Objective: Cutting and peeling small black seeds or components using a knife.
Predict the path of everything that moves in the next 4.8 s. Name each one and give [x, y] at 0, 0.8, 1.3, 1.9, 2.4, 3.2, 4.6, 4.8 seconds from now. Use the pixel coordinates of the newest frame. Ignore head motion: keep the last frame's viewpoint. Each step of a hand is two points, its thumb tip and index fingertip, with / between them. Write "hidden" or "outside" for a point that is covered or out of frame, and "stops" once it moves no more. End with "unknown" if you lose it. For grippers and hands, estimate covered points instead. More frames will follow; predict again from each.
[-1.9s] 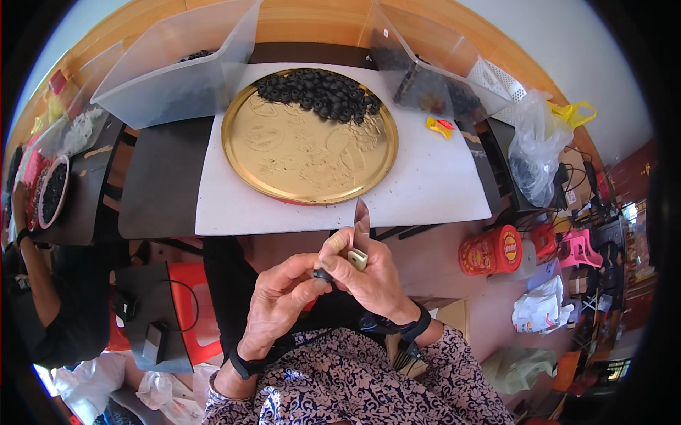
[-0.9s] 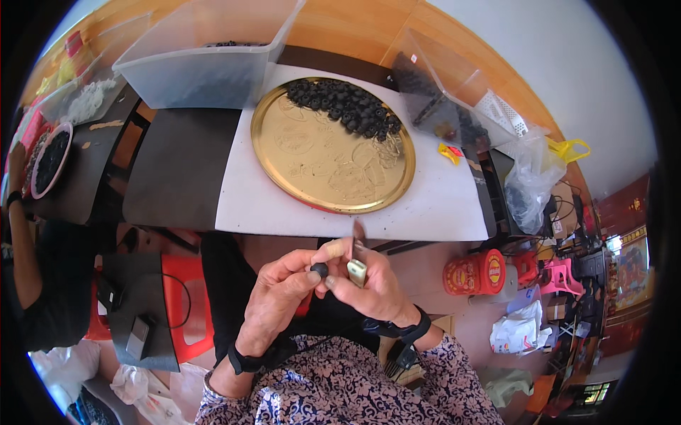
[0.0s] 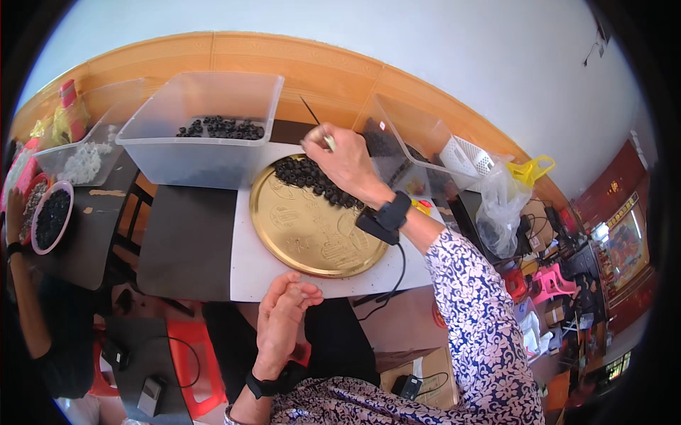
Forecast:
small knife with pale green handle: [321, 126] [312, 250] [325, 303] [342, 299] [348, 297] [324, 330] [348, 311] [347, 310]
small black round piece: hidden [312, 260] [311, 312] [316, 319] [316, 316] [316, 319] [322, 333] hidden
left hand: [294, 289]/[301, 278] [296, 295]/[305, 284] [300, 313]/[313, 300] [314, 325]/[319, 309] [316, 323]/[322, 314] [314, 328]/[317, 319] [325, 339]/[328, 328] [328, 331]/[334, 319]
right hand: [306, 145]/[312, 145] [318, 269]/[318, 255] [316, 323]/[311, 306] [325, 316]/[317, 313] [328, 316]/[324, 307] [330, 324]/[332, 320] [327, 332]/[320, 322] [325, 324]/[322, 318]

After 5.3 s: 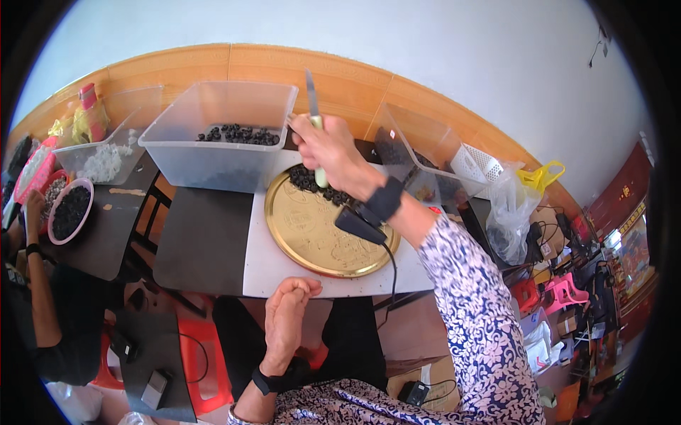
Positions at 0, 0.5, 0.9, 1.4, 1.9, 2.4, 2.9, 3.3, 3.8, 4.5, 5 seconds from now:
small knife with pale green handle: [316, 120] [366, 161] [368, 183] [359, 198] [371, 189] [377, 206] [374, 218] [349, 224] [372, 218] [345, 301] [352, 329]
small black round piece: hidden hidden hidden hidden hidden hidden hidden hidden hidden [332, 302] [326, 316]
pile of small black pieces: [317, 184] [317, 184] [317, 184] [328, 192] stops
left hand: [298, 292]/[310, 290] [299, 288]/[307, 284] [299, 294]/[308, 290] [297, 291]/[305, 286] [298, 292]/[306, 288] [299, 292]/[307, 287] [301, 291]/[309, 286] [303, 290]/[311, 287] [301, 289]/[309, 286] [320, 304]/[325, 301] [323, 323]/[327, 313]
right hand: [292, 117]/[293, 135] [367, 169]/[367, 169] [370, 189]/[370, 185] [353, 207]/[348, 205] [381, 198]/[379, 193] [388, 215]/[388, 210] [381, 227]/[384, 221] [356, 236]/[352, 227] [383, 228]/[385, 222] [334, 311]/[336, 295] [330, 328]/[332, 318]

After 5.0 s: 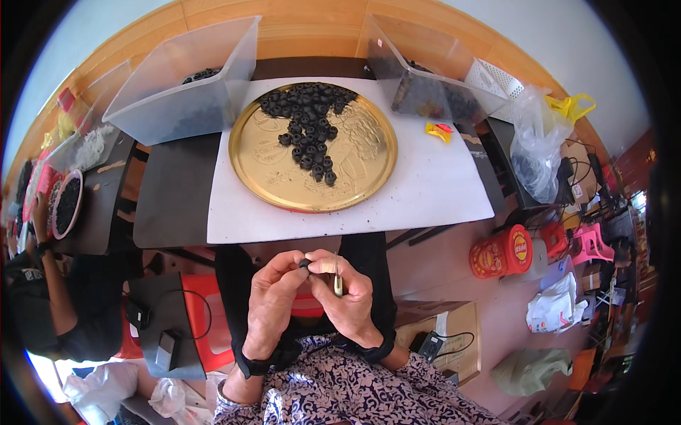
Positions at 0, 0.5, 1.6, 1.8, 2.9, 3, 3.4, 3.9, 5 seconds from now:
small knife with pale green handle: [337, 278] [352, 266] [322, 293] [322, 292] [372, 262] [373, 272] [358, 286] [383, 292] [354, 297]
small black round piece: [305, 263] [320, 273] [305, 278] [307, 280] [319, 292] [318, 289] [322, 293] [324, 288] [290, 272]
left hand: [302, 271]/[306, 260] [321, 281]/[323, 267] [304, 289]/[308, 277] [305, 292]/[310, 277] [316, 297]/[327, 292] [312, 294]/[325, 290] [321, 300]/[326, 291] [323, 296]/[330, 286] [285, 276]/[296, 270]
right hand: [312, 277]/[312, 266] [327, 269]/[322, 269] [325, 285]/[323, 277] [326, 286]/[327, 279] [354, 273]/[344, 274] [347, 281]/[339, 284] [327, 294]/[334, 304] [362, 282]/[355, 298] [335, 289]/[331, 296]

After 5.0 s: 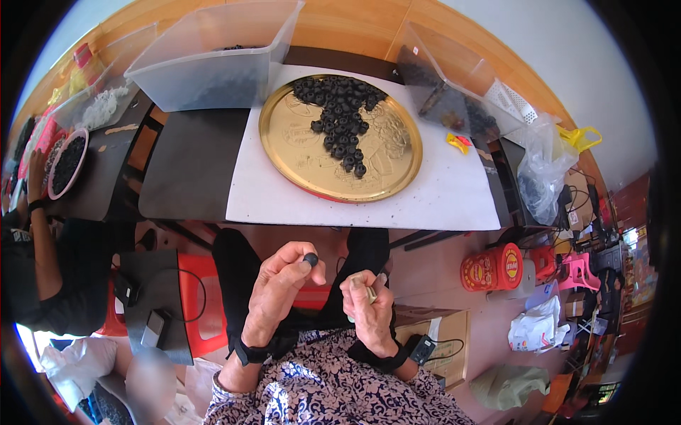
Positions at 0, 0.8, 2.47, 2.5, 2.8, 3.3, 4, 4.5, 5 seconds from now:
small knife with pale green handle: [368, 291] [333, 174] [312, 218] [322, 217] [335, 225] [331, 257] [311, 275] [314, 279] [316, 253]
small black round piece: [311, 259] [303, 192] hidden hidden hidden hidden hidden hidden hidden
small black round piece: hidden hidden [287, 243] [287, 244] [298, 249] [297, 258] [298, 263] [301, 268] [309, 294]
left hand: [305, 262]/[317, 258] [295, 231]/[297, 201] [282, 246]/[293, 233] [283, 247]/[293, 234] [295, 256]/[301, 243] [292, 264]/[303, 256] [295, 270]/[303, 259] [302, 278]/[305, 265] [306, 302]/[312, 291]
right hand: [351, 281]/[344, 288] [315, 187]/[306, 186] [302, 231]/[296, 227] [302, 226]/[297, 226] [307, 240]/[307, 242] [322, 256]/[323, 252] [323, 271]/[320, 265] [323, 273]/[320, 270] [328, 259]/[328, 257]

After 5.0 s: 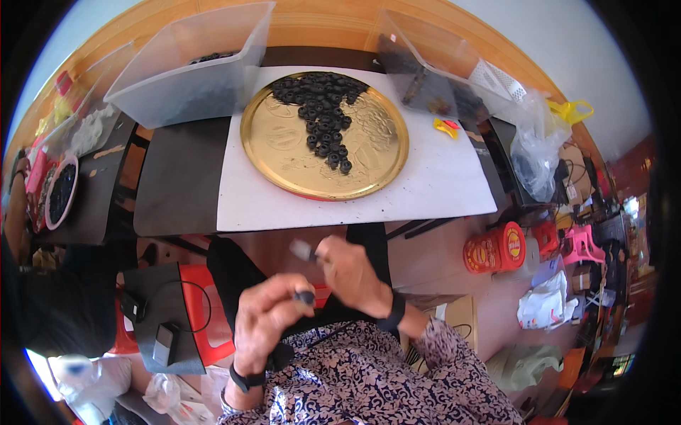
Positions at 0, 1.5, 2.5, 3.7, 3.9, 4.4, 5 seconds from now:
small knife with pale green handle: [311, 255] [291, 16] [339, 179] [334, 266] [312, 281] [306, 283] [304, 268]
small black round piece: hidden hidden [338, 186] [293, 265] [293, 268] [292, 272] [298, 283]
left hand: [303, 306]/[308, 294] [260, 212]/[277, 208] [274, 231]/[280, 217] [293, 271]/[296, 261] [290, 275]/[294, 263] [291, 280]/[295, 269] [296, 285]/[301, 279]
right hand: [323, 259]/[323, 257] [256, 16]/[271, 40] [342, 193]/[348, 182] [315, 262]/[314, 256] [316, 275]/[312, 272] stops

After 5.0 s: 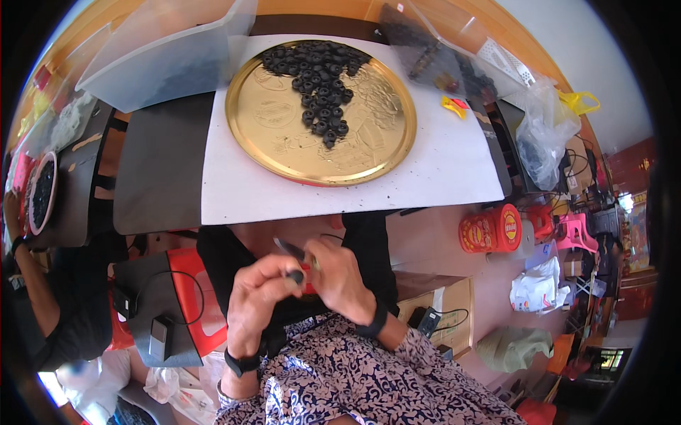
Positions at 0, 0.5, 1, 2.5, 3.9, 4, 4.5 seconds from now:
small knife with pale green handle: [301, 255] [335, 267] [339, 253] [325, 131] [343, 226] [349, 232] [322, 247]
small black round piece: hidden hidden hidden hidden [305, 245] [306, 246] [287, 249]
left hand: [293, 279]/[299, 272] [288, 275]/[303, 267] [298, 278]/[304, 262] [260, 190]/[268, 171] [302, 254]/[303, 240] [307, 258]/[303, 241] [287, 256]/[292, 245]
right hand: [310, 265]/[310, 264] [297, 280]/[299, 268] [303, 266]/[300, 259] [334, 142]/[338, 131] [315, 237]/[312, 242] [319, 241]/[313, 246] [314, 250]/[315, 243]

